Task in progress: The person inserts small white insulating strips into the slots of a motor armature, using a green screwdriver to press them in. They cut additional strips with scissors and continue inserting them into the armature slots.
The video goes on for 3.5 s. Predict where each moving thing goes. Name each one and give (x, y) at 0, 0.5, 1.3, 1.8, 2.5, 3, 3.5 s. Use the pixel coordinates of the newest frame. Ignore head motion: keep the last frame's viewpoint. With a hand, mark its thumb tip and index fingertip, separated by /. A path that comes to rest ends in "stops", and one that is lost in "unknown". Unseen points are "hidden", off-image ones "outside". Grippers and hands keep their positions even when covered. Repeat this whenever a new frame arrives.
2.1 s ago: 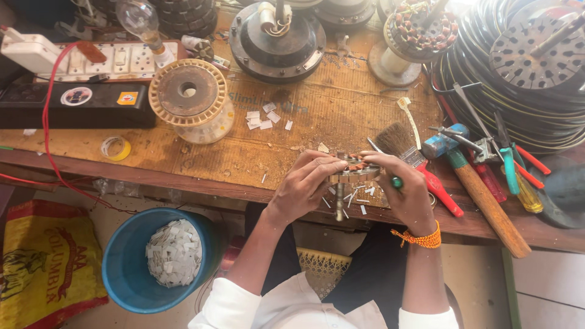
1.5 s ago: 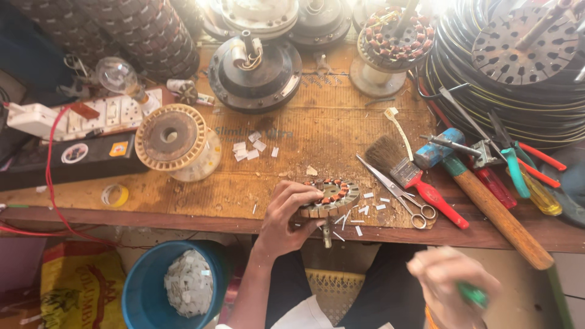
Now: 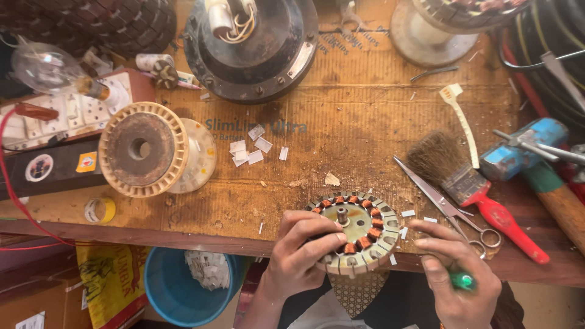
motor armature with copper coils: (351, 233) (354, 238) (339, 192) (328, 183) (346, 204) (361, 239) (375, 319)
green-handled screwdriver: (462, 280) (482, 309) (478, 319) (465, 324) outside outside outside
left hand: (341, 248)/(341, 237) (327, 250)/(343, 237) (334, 192)/(318, 165) (318, 184)/(301, 154) (334, 206)/(325, 184) (330, 235)/(350, 229) outside
right hand: (428, 258)/(424, 246) (449, 283)/(441, 271) (446, 296)/(434, 286) (432, 302)/(421, 295) (441, 310)/(431, 299) (445, 321)/(431, 313) outside

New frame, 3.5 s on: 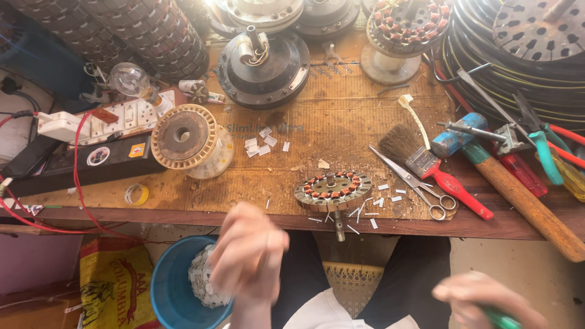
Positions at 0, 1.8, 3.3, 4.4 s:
motor armature with copper coils: (333, 191) (333, 191) (328, 174) (338, 176)
green-handled screwdriver: (495, 316) hidden (458, 274) (490, 283)
left hand: (276, 231)/(265, 229) outside (328, 218)/(328, 202) (326, 203)/(328, 186)
right hand: (466, 304)/(457, 289) (469, 307)/(461, 292) (481, 268)/(461, 256) (500, 248)/(500, 265)

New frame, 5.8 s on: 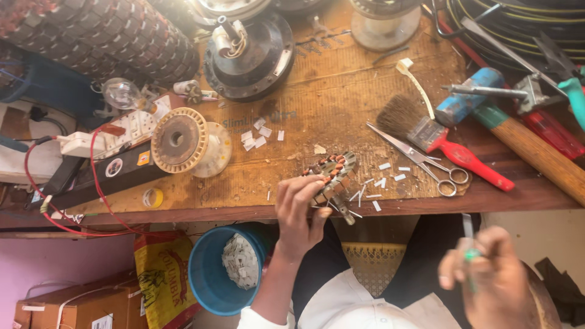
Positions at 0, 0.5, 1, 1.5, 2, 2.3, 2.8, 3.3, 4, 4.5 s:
motor armature with copper coils: (328, 176) (339, 175) (338, 175) (337, 184) (342, 180) (347, 181) (341, 182) (350, 179) (335, 174) (349, 145)
green-handled screwdriver: (471, 256) (351, 216) (352, 211) (429, 265) (374, 201) (434, 144) (388, 133) (386, 153) (399, 146) (407, 149)
left hand: (334, 202)/(322, 184) (331, 195)/(332, 176) (323, 197)/(331, 177) (331, 199)/(335, 178) (345, 187)/(332, 168) (344, 190)/(330, 156) (348, 200)/(306, 175) (349, 198)/(333, 182) (351, 205)/(334, 178) (341, 154)/(332, 122)
right hand: (485, 261)/(474, 253) (347, 216)/(340, 210) (353, 209)/(340, 215) (478, 190)/(454, 209) (354, 186)/(362, 184) (406, 132)/(410, 128) (373, 128)/(370, 109) (367, 166)/(360, 145) (378, 144)/(373, 134) (370, 148)/(376, 133)

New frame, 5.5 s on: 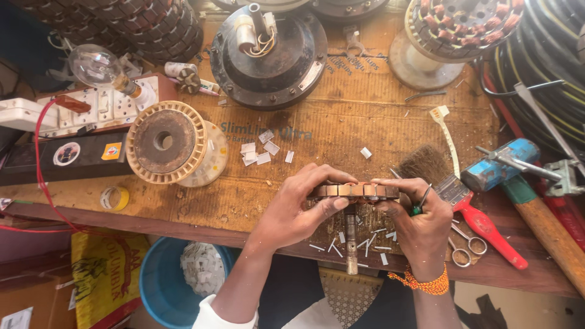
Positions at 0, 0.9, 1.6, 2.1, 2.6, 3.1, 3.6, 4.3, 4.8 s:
motor armature with copper coils: (356, 192) (360, 193) (363, 193) (360, 186) (363, 198) (382, 213) (385, 220) (384, 221) (376, 219)
green-handled screwdriver: (418, 207) (414, 206) (416, 207) (404, 212) (430, 200) (463, 210) (507, 234) (468, 311) (461, 294)
left hand: (350, 203)/(351, 180) (348, 206)/(359, 179) (360, 209)/(359, 178) (347, 201)/(347, 169) (359, 216)/(355, 183) (371, 234)/(372, 209) (368, 249)/(385, 218) (368, 235)/(394, 212) (377, 237)/(390, 224)
right hand: (378, 196)/(387, 182) (375, 198)/(381, 179) (375, 196)/(385, 181) (397, 215)/(407, 188) (439, 204)/(428, 185) (481, 205)/(468, 195) (501, 249)/(492, 219) (445, 296)/(530, 300) (447, 288)/(537, 300)

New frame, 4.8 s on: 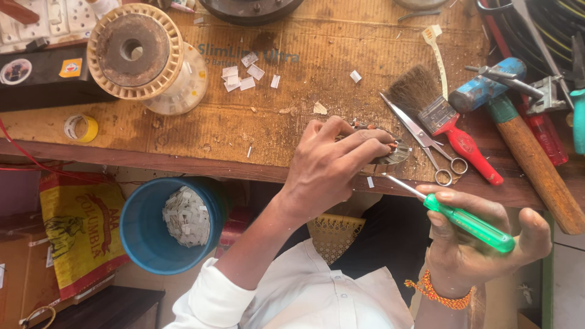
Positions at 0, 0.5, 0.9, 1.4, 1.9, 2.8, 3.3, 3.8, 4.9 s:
green-handled screwdriver: (448, 213) (428, 204) (414, 217) (460, 216) (463, 217) (447, 205) (436, 207) (421, 218) (426, 204)
right hand: (434, 209)/(522, 211) (407, 197)/(459, 199) (402, 210)/(442, 233) (455, 215)/(518, 214) (465, 219)/(502, 213) (446, 198)/(477, 203) (433, 206)/(467, 211) (411, 215)/(445, 218) (417, 203)/(440, 199)

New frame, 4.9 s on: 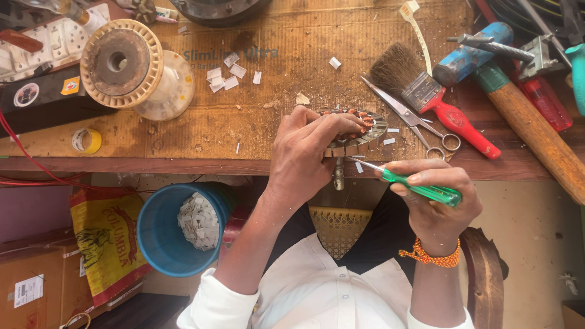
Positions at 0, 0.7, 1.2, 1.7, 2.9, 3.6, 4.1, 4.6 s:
green-handled screwdriver: (404, 182) (450, 199) (437, 175) (429, 168) (396, 161) (395, 175) (457, 196) (508, 175)
left hand: (342, 153)/(354, 128) (332, 154)/(351, 127) (331, 150)/(357, 121) (337, 149)/(357, 121) (332, 147)/(352, 117) (329, 148)/(348, 118) (345, 169)/(341, 118) (354, 156)/(327, 121)
right hand: (395, 181)/(417, 175) (446, 212)/(472, 185) (431, 170)/(461, 167) (420, 162)/(454, 161) (403, 166)/(410, 152) (401, 183)/(413, 174) (462, 207)/(475, 198) (512, 184)/(522, 177)

